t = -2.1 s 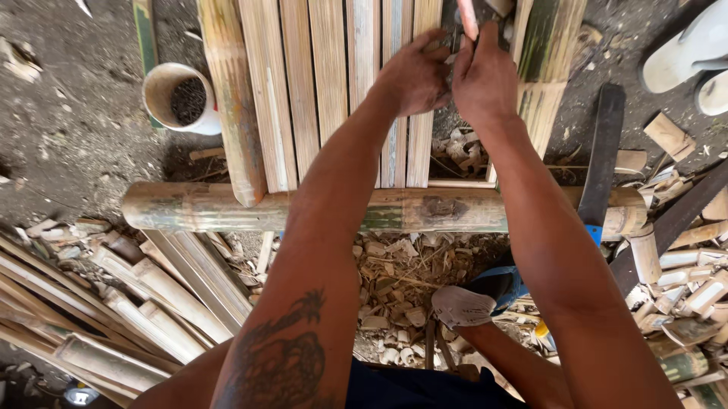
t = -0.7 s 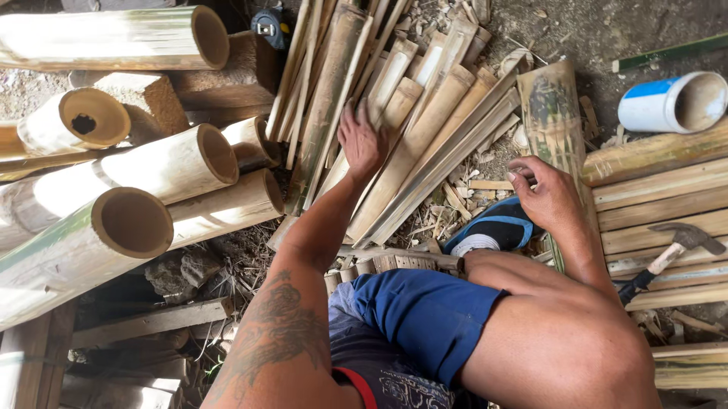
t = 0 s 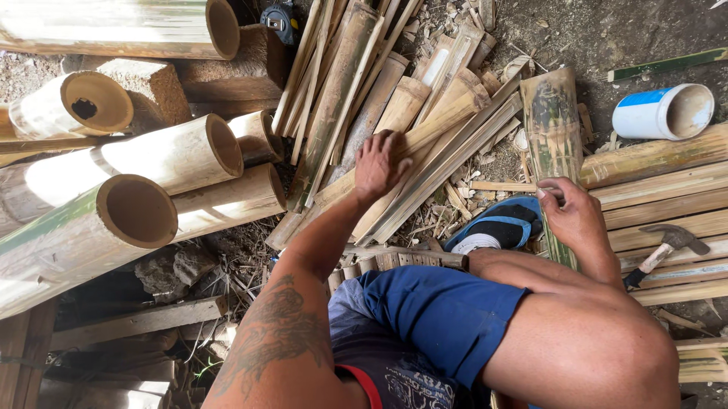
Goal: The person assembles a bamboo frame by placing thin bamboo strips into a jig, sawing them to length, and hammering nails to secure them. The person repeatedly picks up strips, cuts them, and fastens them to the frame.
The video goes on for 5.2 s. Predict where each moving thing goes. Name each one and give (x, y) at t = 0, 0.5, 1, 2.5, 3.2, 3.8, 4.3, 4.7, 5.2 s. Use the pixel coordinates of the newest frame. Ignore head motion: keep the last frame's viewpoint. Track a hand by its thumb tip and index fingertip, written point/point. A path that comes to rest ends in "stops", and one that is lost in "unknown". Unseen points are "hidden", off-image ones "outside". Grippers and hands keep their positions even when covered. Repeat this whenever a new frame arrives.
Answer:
flat pale bamboo strip: (381, 165) (442, 102) outside (683, 366) (719, 386) (618, 396) (613, 396) outside (602, 408)
machete with blue handle: outside outside outside outside outside outside (626, 404) outside outside
left hand: (406, 157)/(393, 130) (446, 102)/(446, 83) outside (644, 345)/(671, 375) (665, 380)/(698, 391) outside outside/(634, 408) (581, 394)/(597, 385) (559, 393)/(551, 374)
right hand: (538, 191)/(541, 181) (580, 194)/(584, 179) (683, 352)/(688, 348) (621, 368)/(601, 364) outside outside outside outside outside

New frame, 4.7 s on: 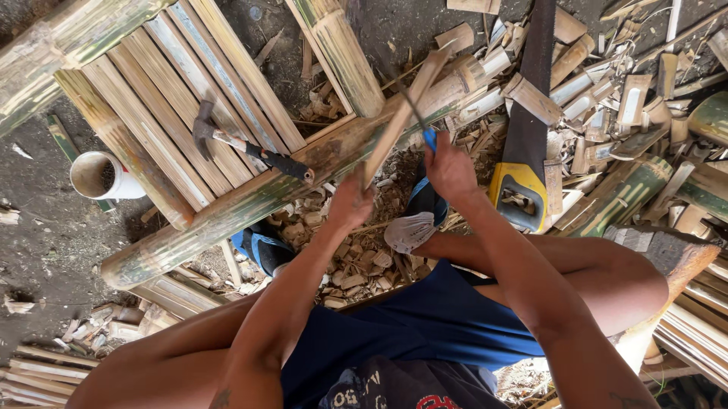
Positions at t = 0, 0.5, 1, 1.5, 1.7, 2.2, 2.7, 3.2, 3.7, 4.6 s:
flat pale bamboo strip: (381, 153) (400, 135) (394, 146) (391, 129) (406, 81) (394, 158) (382, 160) (355, 118) (281, 58) (279, 51)
machete with blue handle: (407, 100) (422, 84) (408, 98) (396, 62) (415, 44) (413, 85) (427, 63) (445, 61) stops
left hand: (371, 189)/(364, 166) (397, 182)/(387, 183) (392, 175)/(384, 162) (388, 170)/(386, 151) (384, 158)/(382, 126) (392, 177)/(397, 161) (382, 177)/(385, 157) (352, 133)/(344, 114) (244, 106)/(239, 98) (284, 80)/(267, 33)
right hand: (427, 148)/(439, 143) (429, 132)/(444, 120) (417, 115)/(433, 99) (425, 122)/(439, 107) (432, 106)/(446, 87) (431, 124)/(445, 110) (439, 131)/(451, 124) (389, 137)/(389, 127) (295, 85)/(301, 78) (304, 97)/(307, 81)

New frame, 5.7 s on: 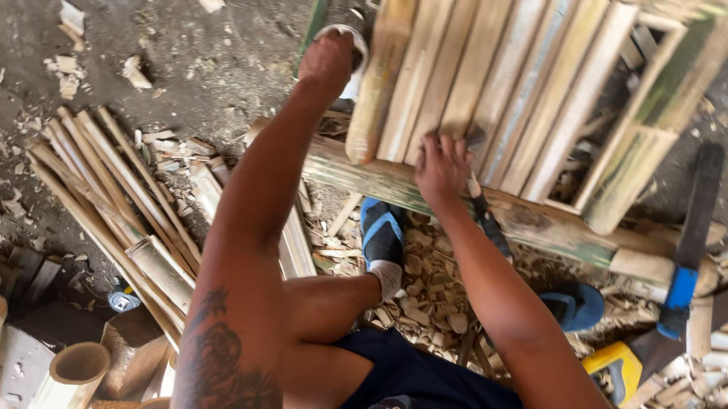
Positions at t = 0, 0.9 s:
right hand: (424, 153)/(425, 141) (469, 206)/(488, 190)

